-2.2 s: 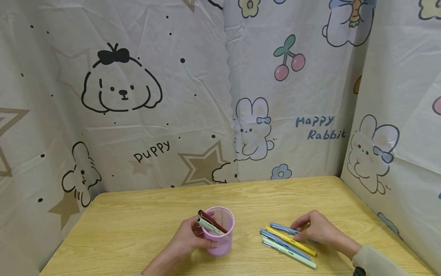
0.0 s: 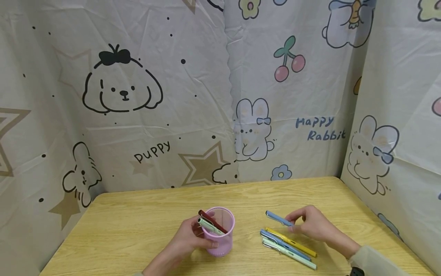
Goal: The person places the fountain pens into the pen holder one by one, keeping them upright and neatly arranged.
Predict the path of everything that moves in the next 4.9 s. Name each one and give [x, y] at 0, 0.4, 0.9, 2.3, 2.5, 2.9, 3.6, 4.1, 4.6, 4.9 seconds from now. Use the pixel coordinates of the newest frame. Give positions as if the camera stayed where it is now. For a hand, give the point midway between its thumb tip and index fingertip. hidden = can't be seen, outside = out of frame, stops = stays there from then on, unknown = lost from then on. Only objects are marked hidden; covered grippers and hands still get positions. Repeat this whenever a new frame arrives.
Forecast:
blue fountain pen: [289, 225] [282, 221] [274, 218] [242, 197] [237, 196] [226, 197] [223, 203] [223, 205] [219, 216] [213, 221]
right hand: [284, 223] [278, 221] [270, 217] [238, 197] [234, 196] [223, 198] [219, 203] [220, 206] [219, 206] [227, 205]

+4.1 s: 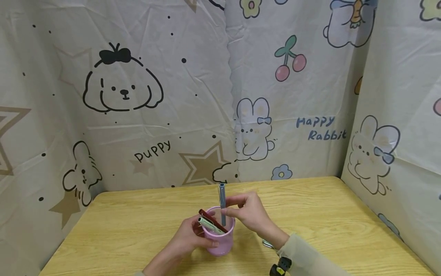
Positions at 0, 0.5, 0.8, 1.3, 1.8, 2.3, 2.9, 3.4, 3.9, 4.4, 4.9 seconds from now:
blue fountain pen: [223, 205] [220, 216] [214, 221] stops
right hand: [220, 205] [220, 206] [227, 205] [249, 207] [259, 209] [270, 215] [282, 227] [286, 231] [288, 233] stops

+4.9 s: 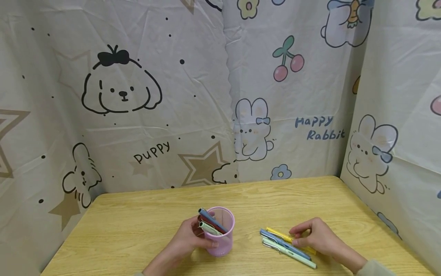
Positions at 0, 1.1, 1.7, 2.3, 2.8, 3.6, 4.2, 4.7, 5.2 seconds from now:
yellow fountain pen: [291, 240] [294, 237] [296, 235] [296, 236] [295, 236] [296, 235] [294, 232] [290, 228] [287, 226]
right hand: [289, 235] [290, 235] [292, 234] [290, 234] [289, 235] [290, 233] [288, 230] [285, 228] [282, 225]

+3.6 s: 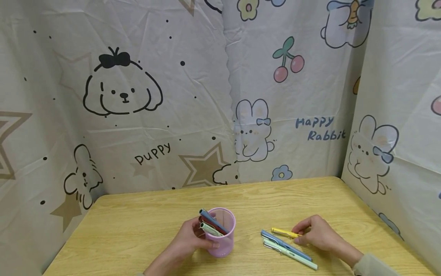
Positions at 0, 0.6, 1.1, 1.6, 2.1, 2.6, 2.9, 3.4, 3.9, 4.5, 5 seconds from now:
yellow fountain pen: [297, 236] [295, 233] [291, 229] [288, 227] [283, 225] [275, 220] [269, 217] [261, 214] [249, 207] [233, 203] [228, 205]
right hand: [291, 233] [289, 231] [286, 229] [283, 225] [279, 222] [271, 218] [266, 216] [259, 213] [246, 207] [231, 203] [225, 205]

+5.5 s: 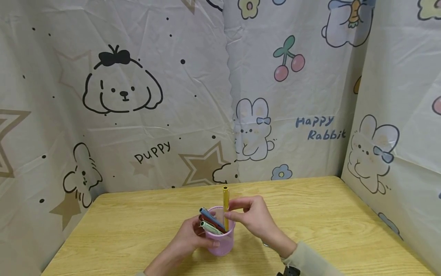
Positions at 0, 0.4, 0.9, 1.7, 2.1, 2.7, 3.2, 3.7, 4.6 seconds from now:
yellow fountain pen: [226, 209] [225, 212] [217, 223] stops
right hand: [224, 208] [223, 211] [233, 212] [254, 217] [263, 220] [277, 227] [280, 231] [283, 234] [284, 237]

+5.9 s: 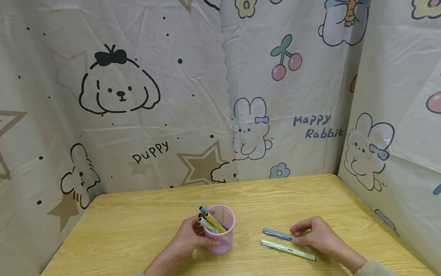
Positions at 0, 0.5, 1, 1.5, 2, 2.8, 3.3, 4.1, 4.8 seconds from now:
blue fountain pen: [289, 238] [290, 237] [289, 237] [289, 237] [289, 237] [288, 236] [286, 232] [284, 228] [280, 224]
right hand: [290, 233] [290, 233] [289, 233] [284, 235] [284, 235] [283, 234] [281, 230] [279, 227] [275, 222]

